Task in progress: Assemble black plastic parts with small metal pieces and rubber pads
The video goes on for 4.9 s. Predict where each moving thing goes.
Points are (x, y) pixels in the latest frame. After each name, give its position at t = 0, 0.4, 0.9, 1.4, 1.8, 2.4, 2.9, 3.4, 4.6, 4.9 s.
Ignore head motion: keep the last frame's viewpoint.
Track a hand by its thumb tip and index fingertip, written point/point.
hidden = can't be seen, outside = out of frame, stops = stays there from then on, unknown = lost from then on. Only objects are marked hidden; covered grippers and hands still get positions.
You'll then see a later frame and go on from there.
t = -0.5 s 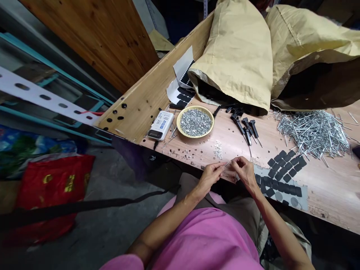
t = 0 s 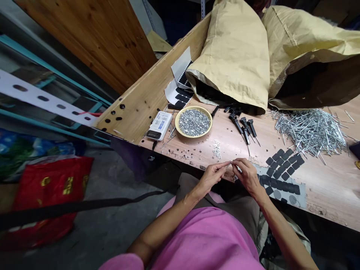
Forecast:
black plastic part with metal pin: (237, 168) (238, 169) (241, 171) (241, 171) (245, 167) (238, 164) (232, 162) (237, 168) (244, 169) (243, 171)
left hand: (230, 167)/(230, 162) (233, 172)/(234, 170) (236, 172)/(238, 169) (237, 173)/(240, 170) (233, 163)/(234, 159) (218, 159)/(218, 157) (231, 164)/(233, 162) (234, 172)/(236, 170) (237, 171)/(241, 170) (241, 173)/(243, 172)
right hand: (234, 164)/(229, 165) (236, 170)/(232, 169) (240, 172)/(234, 171) (240, 171)/(235, 170) (243, 164)/(239, 163) (230, 162)/(227, 163) (231, 158)/(229, 163) (235, 168)/(234, 169) (242, 171)/(239, 171) (244, 172)/(239, 172)

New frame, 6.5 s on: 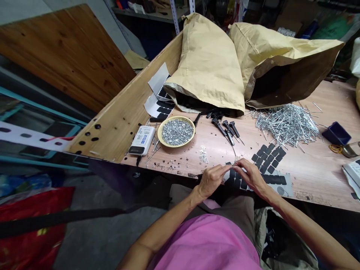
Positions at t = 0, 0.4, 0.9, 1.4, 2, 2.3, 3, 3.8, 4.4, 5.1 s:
black plastic part with metal pin: (235, 167) (237, 167) (239, 167) (239, 166) (243, 165) (239, 161) hidden hidden (213, 152) (227, 161)
left hand: (226, 170)/(232, 167) (231, 170)/(236, 168) (232, 170)/(238, 169) (233, 168)/(237, 167) (233, 165)/(240, 163) (229, 165)/(234, 164) (179, 181)/(186, 176) (191, 167)/(196, 163) (207, 159)/(213, 156) (222, 164)/(227, 161)
right hand: (234, 167)/(233, 170) (238, 168)/(235, 169) (240, 168)/(236, 169) (241, 167)/(237, 168) (242, 158)/(240, 167) (238, 157)/(236, 158) (170, 160)/(163, 159) (207, 148)/(204, 150) (212, 152)/(215, 151) (226, 161)/(223, 159)

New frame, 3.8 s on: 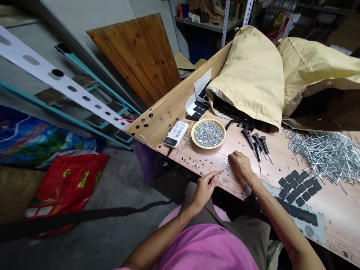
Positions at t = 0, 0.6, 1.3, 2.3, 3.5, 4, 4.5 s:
black plastic part with metal pin: hidden (242, 167) (257, 181) (268, 193) (272, 201) (276, 201) (283, 196)
left hand: (218, 175)/(222, 172) (236, 173)/(240, 170) (252, 183)/(255, 180) (258, 194)/(264, 191) (267, 205)/(272, 205) (265, 200)/(270, 200) (289, 194)/(282, 184)
right hand: (232, 158)/(229, 160) (242, 166)/(244, 166) (257, 181)/(254, 178) (270, 194)/(263, 193) (275, 205)/(267, 203) (280, 203)/(273, 207) (286, 202)/(274, 198)

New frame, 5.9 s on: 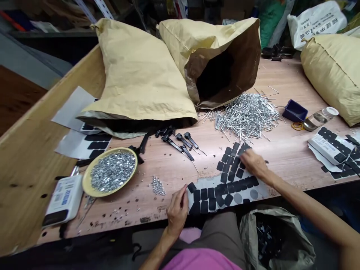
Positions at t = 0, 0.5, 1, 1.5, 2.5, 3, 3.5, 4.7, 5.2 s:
black plastic part with metal pin: (187, 153) (187, 153) (187, 153) (187, 153) (176, 166) (168, 175) (179, 180) (191, 195) (195, 194)
left hand: (185, 194)/(188, 184) (184, 194)/(187, 186) (182, 191)/(189, 183) (178, 190)/(186, 180) (132, 201)/(144, 190) (156, 189)/(170, 177) (169, 188)/(182, 176) (188, 198)/(195, 195) (193, 198)/(198, 197)
right hand: (239, 156)/(240, 160) (239, 163)/(240, 168) (259, 221)/(258, 210) (195, 161)/(197, 164) (153, 170)/(154, 173) (164, 176)/(168, 174) (179, 180)/(177, 178) (185, 194)/(194, 198) (188, 190)/(199, 194)

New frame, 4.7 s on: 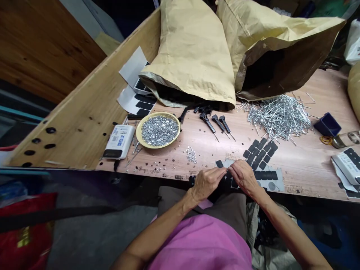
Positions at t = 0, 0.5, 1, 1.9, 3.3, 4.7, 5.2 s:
black plastic part with metal pin: (229, 170) (235, 170) (238, 166) hidden hidden hidden hidden
black plastic part with metal pin: (225, 124) (225, 124) (225, 124) (225, 124) (225, 124) hidden (208, 152)
left hand: (226, 172)/(229, 172) (232, 173)/(235, 174) (240, 159)/(238, 155) (218, 167)/(217, 159) (219, 166)/(223, 158) (182, 161)/(186, 156) (202, 158)/(207, 154)
right hand: (228, 168)/(228, 174) (233, 165)/(234, 172) (237, 166)/(232, 168) (265, 156)/(262, 161) (238, 142)/(237, 141) (194, 143)/(193, 145) (206, 152)/(210, 150)

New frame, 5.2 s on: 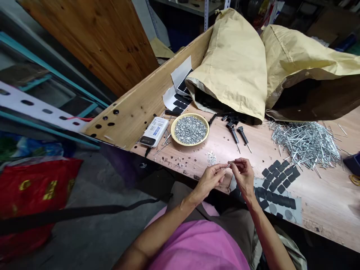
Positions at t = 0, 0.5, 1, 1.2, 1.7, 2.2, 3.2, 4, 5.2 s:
black plastic part with metal pin: (232, 164) (236, 170) (241, 178) (243, 182) (249, 181) (258, 177) hidden hidden hidden
left hand: (229, 168)/(231, 165) (237, 173)/(235, 168) (240, 181)/(240, 180) (238, 184)/(241, 184) (239, 182)/(244, 179) (248, 179)/(249, 177) (234, 178)/(231, 169) (234, 178)/(232, 169) (253, 133)/(255, 131)
right hand: (231, 163)/(235, 162) (237, 174)/(232, 171) (241, 178)/(237, 178) (244, 183)/(239, 182) (249, 182)/(246, 183) (254, 174)/(250, 182) (280, 183)/(274, 183) (280, 182)/(273, 183) (230, 169)/(226, 167)

